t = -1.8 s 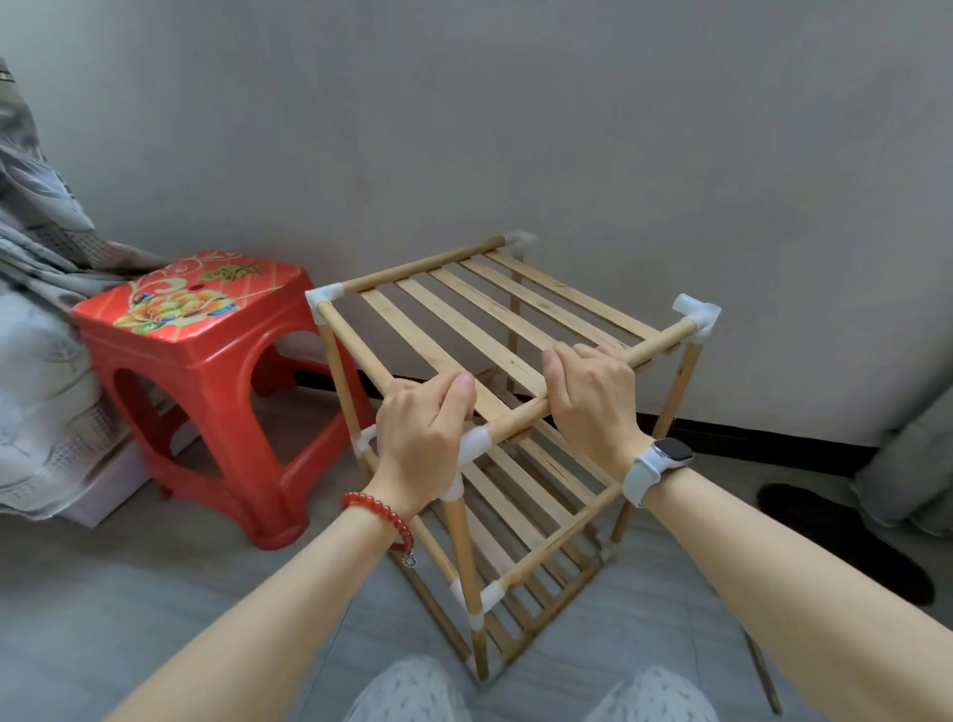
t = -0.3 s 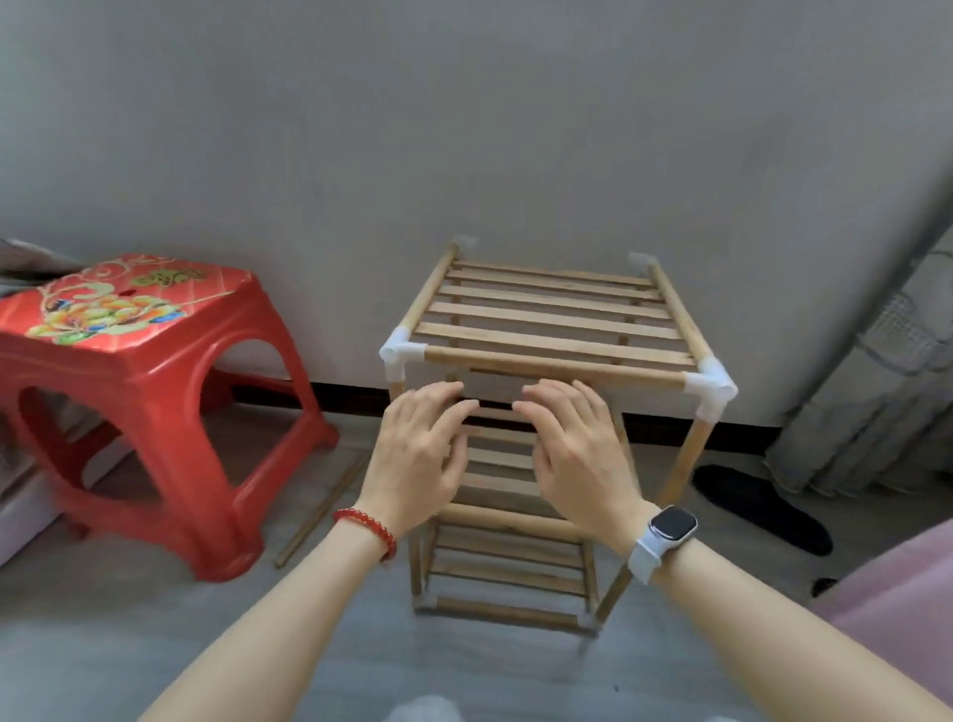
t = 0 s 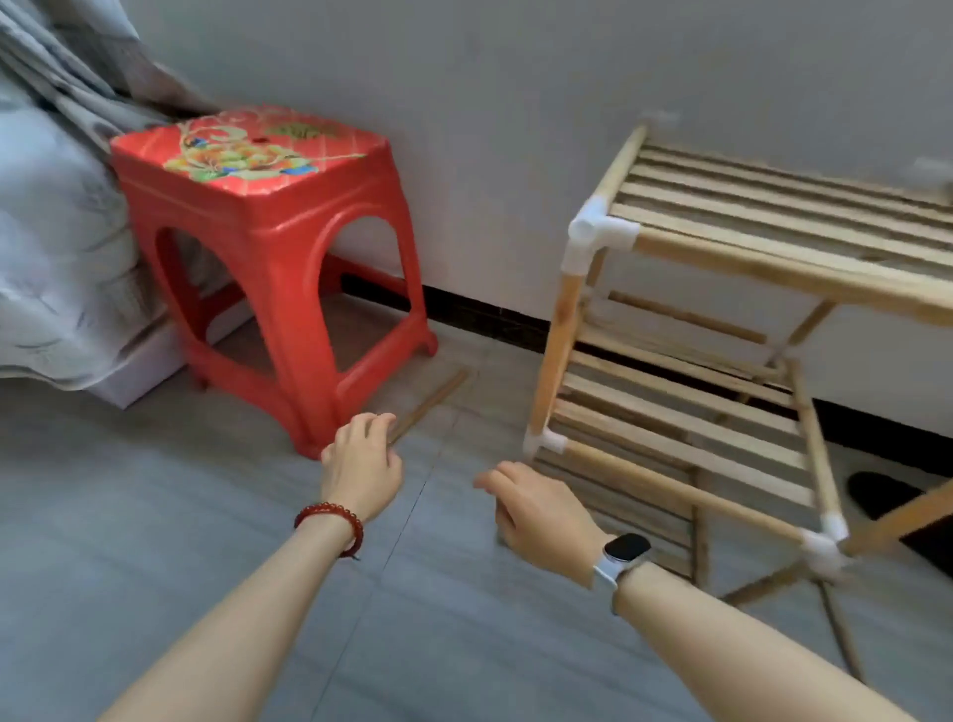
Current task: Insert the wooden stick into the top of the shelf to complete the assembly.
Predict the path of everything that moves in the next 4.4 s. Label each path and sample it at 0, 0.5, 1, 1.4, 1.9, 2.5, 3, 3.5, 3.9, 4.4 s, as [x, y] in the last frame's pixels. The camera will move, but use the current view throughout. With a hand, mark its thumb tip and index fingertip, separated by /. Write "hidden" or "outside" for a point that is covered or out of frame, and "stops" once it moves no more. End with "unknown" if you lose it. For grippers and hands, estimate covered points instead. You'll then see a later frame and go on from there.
wooden slatted shelf: [730, 372] [730, 372] [730, 372] [730, 372] [730, 372] [755, 364] [738, 380] [695, 378] [799, 396] [710, 379]
wooden stick: [423, 408] [423, 408] [422, 414] [414, 465] [452, 494] [413, 283] [434, 214] [510, 192] [573, 308] [573, 232]
left hand: [389, 448]/[392, 416] [354, 532]/[339, 506] [355, 535]/[337, 512] [353, 531]/[338, 507] [459, 531]/[451, 463] [420, 288]/[401, 294] [453, 202]/[444, 197] [540, 186]/[538, 177] [665, 274]/[647, 299] [641, 224]/[621, 242]
right hand: [505, 495]/[477, 477] [414, 499]/[396, 467] [401, 481]/[397, 474] [399, 487]/[395, 500] [465, 482]/[450, 470] [549, 229]/[605, 196] [617, 296]/[621, 252] outside [792, 281]/[734, 303] [866, 302]/[834, 366]

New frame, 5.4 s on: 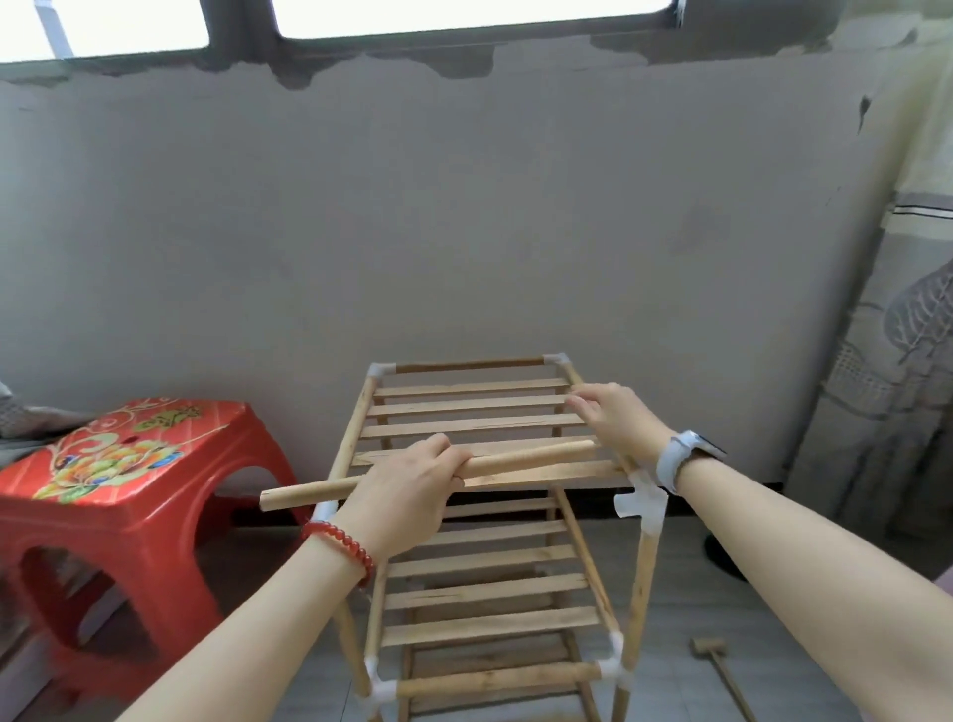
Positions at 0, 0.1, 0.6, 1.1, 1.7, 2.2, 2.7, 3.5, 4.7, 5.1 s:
wooden slatted shelf: [484, 536] [486, 538] [479, 554] [473, 555] [472, 558] [476, 554] [479, 556] [490, 539] [499, 550] [488, 552]
wooden stick: [432, 473] [425, 463] [533, 492] [529, 504] [526, 502] [493, 507] [495, 509] [475, 514] stops
left hand: [465, 463]/[481, 438] [458, 457]/[473, 437] [332, 491]/[332, 477] [324, 488]/[326, 470] [322, 488]/[326, 470] [322, 491]/[327, 470] [322, 483]/[328, 466] [624, 468]/[650, 430] [614, 483]/[611, 485] [597, 504]/[600, 494]
right hand: [568, 403]/[559, 391] [528, 396]/[515, 405] [541, 487]/[516, 463] [536, 506]/[528, 487] [539, 498]/[528, 481] [504, 504]/[484, 492] [514, 490]/[500, 475] [612, 480]/[602, 490] [640, 481]/[624, 507] [648, 483]/[648, 513]

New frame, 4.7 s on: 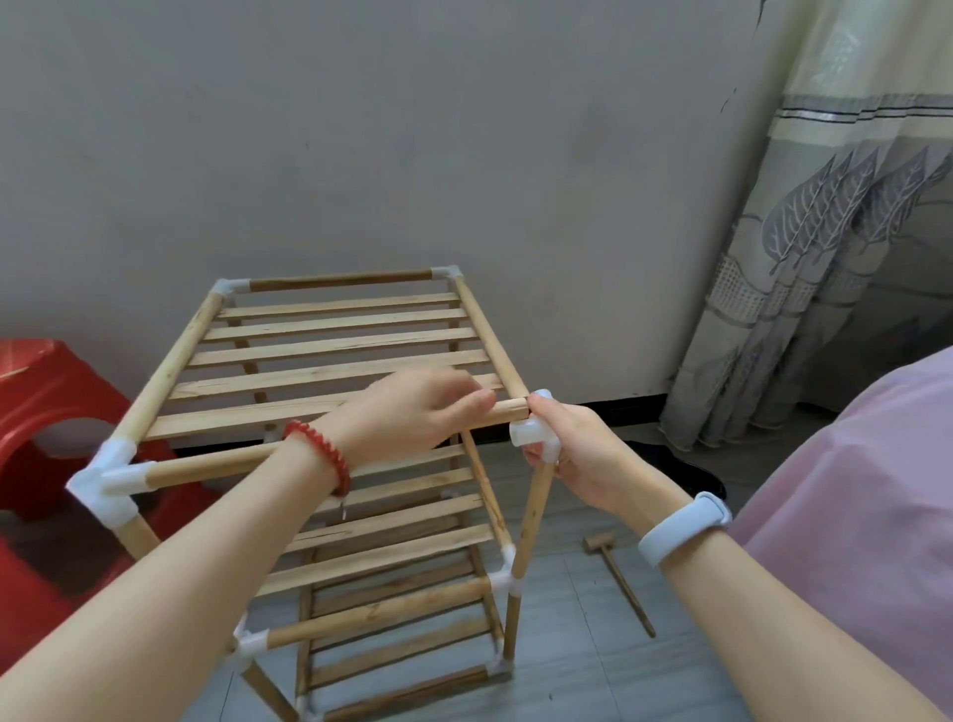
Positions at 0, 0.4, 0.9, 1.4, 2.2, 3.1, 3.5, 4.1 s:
wooden slatted shelf: [365, 484] [350, 488] [350, 486] [342, 486] [309, 496] [260, 524] [230, 544] [253, 505]
wooden stick: [340, 442] [333, 445] [329, 459] [246, 459] [226, 469] outside outside outside
left hand: [491, 397]/[491, 401] [471, 421]/[478, 412] [482, 439]/[490, 424] [414, 440]/[394, 475] [442, 474]/[409, 475] [153, 591]/[162, 545] outside/[7, 534] outside/[11, 514]
right hand: [523, 394]/[506, 424] [531, 396]/[529, 427] [527, 394]/[506, 422] [490, 402]/[459, 449] [422, 418]/[423, 436] [206, 526]/[216, 508] [115, 570]/[116, 538] [129, 548]/[135, 527]

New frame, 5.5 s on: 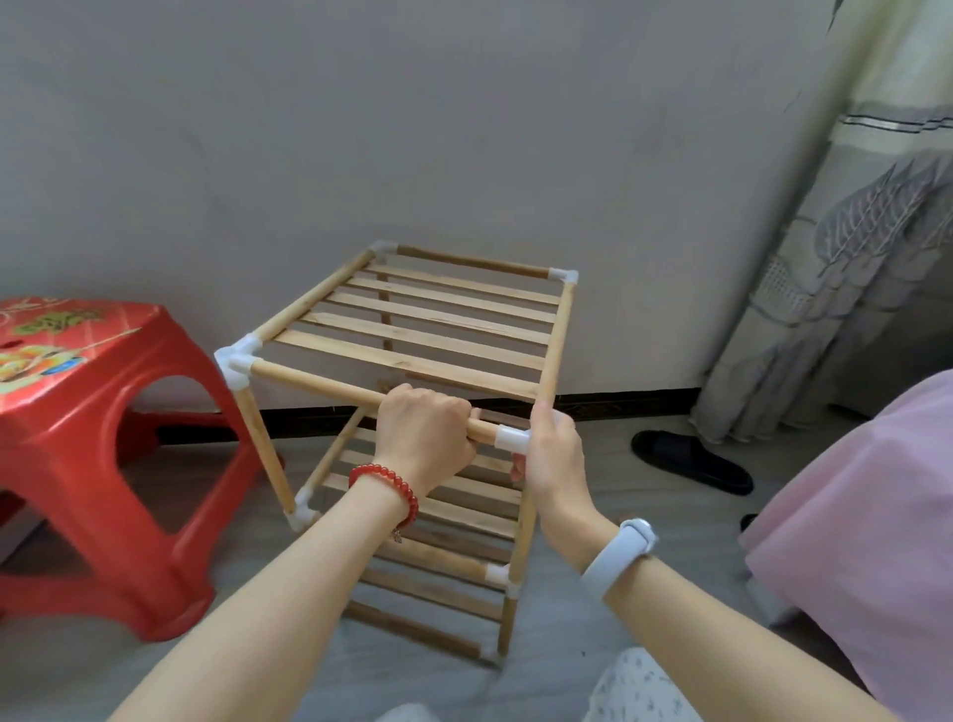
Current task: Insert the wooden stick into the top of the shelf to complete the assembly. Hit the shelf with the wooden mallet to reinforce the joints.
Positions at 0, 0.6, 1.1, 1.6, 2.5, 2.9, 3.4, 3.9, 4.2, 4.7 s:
wooden stick: [369, 399] [371, 395] [372, 401] [373, 399] [302, 393] [314, 387] [269, 372] [245, 353] [235, 348] [259, 318]
left hand: [476, 418]/[454, 442] [481, 433]/[467, 438] [553, 402]/[527, 425] [560, 401]/[535, 422] [457, 430]/[437, 434] [409, 407]/[423, 415] [328, 419]/[355, 400] [239, 388]/[253, 374] [217, 390]/[232, 369] [251, 381]/[230, 375]
right hand: [543, 394]/[523, 405] [536, 398]/[512, 408] [528, 389]/[533, 412] [553, 368]/[557, 402] [461, 387]/[452, 396] [490, 353]/[494, 376] [440, 364]/[438, 380] [476, 327]/[469, 323] [554, 323]/[540, 338] [545, 332]/[543, 320]

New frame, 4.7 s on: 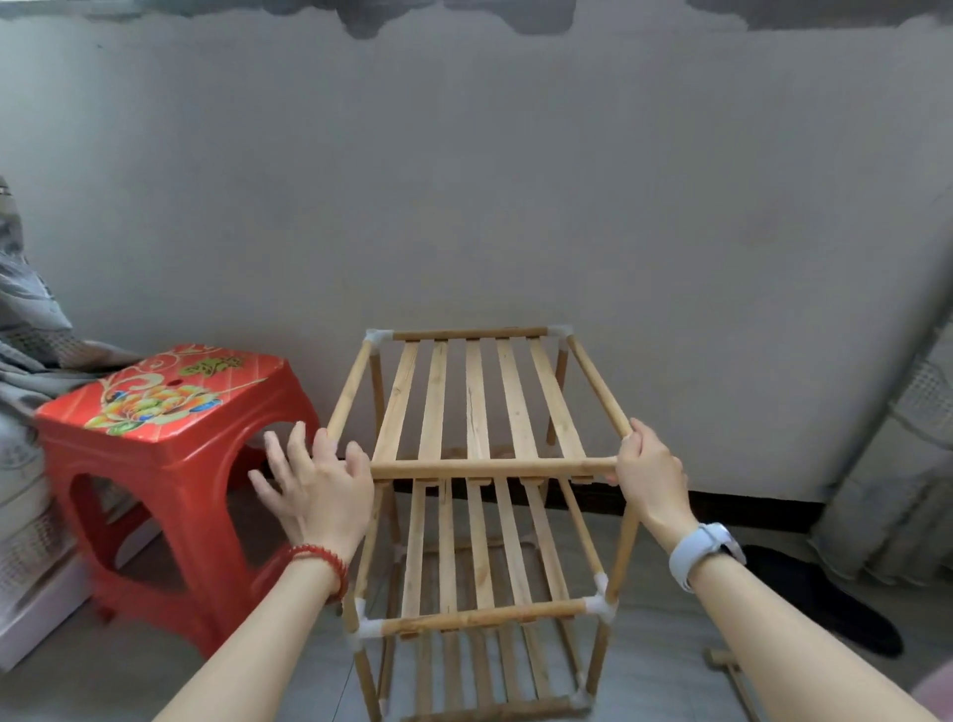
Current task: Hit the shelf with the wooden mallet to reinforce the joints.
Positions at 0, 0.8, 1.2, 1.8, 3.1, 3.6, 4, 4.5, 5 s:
wooden slatted shelf: [479, 521] [448, 566] [448, 566] [448, 566] [478, 517] stops
small wooden mallet: [737, 689] [737, 689] [751, 708] outside [708, 486] [756, 436] [683, 511] [769, 450] [691, 492]
left hand: [344, 444]/[328, 435] [668, 693]/[682, 651] outside outside/[641, 700] [556, 471]/[559, 453] [555, 471]/[557, 461] [557, 474]/[558, 462] [556, 471]/[555, 463] [558, 470]/[562, 449]
right hand: [629, 430]/[628, 414] [747, 678]/[729, 668] outside outside [701, 491]/[696, 496] [721, 436]/[715, 444] [678, 514]/[684, 534] [743, 450]/[731, 441] [703, 502]/[699, 531]

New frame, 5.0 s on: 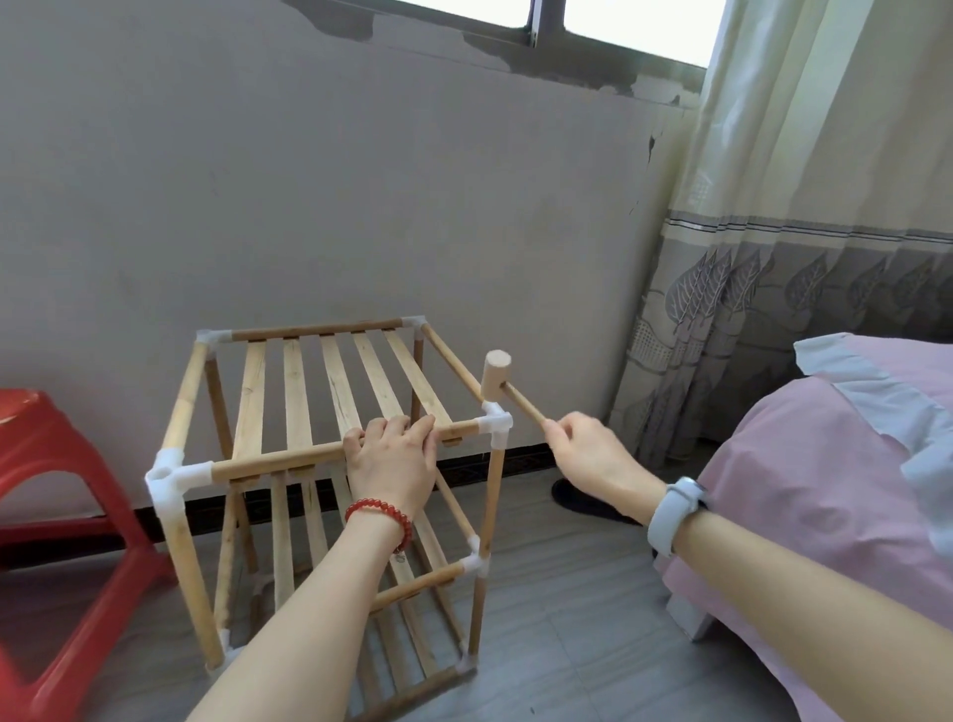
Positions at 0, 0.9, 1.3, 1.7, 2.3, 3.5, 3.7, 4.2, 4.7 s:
wooden slatted shelf: [340, 514] [339, 514] [350, 515] [375, 512] [398, 509] stops
small wooden mallet: [536, 415] [555, 430] [508, 411] [315, 407] [393, 416] [361, 430] [365, 482] [375, 419] [380, 386]
left hand: [433, 426]/[430, 411] [431, 423]/[431, 406] [410, 441]/[417, 409] [197, 489]/[199, 467] [298, 500]/[309, 495] [302, 495]/[312, 488] [295, 499]/[304, 488] [294, 502]/[288, 511] [295, 504]/[287, 515]
right hand: [547, 418]/[546, 441] [567, 436]/[574, 452] [515, 433]/[518, 455] [340, 433]/[330, 436] [433, 437]/[429, 452] [398, 460]/[395, 470] [391, 494]/[398, 505] [394, 480]/[400, 486] [403, 443]/[400, 451]

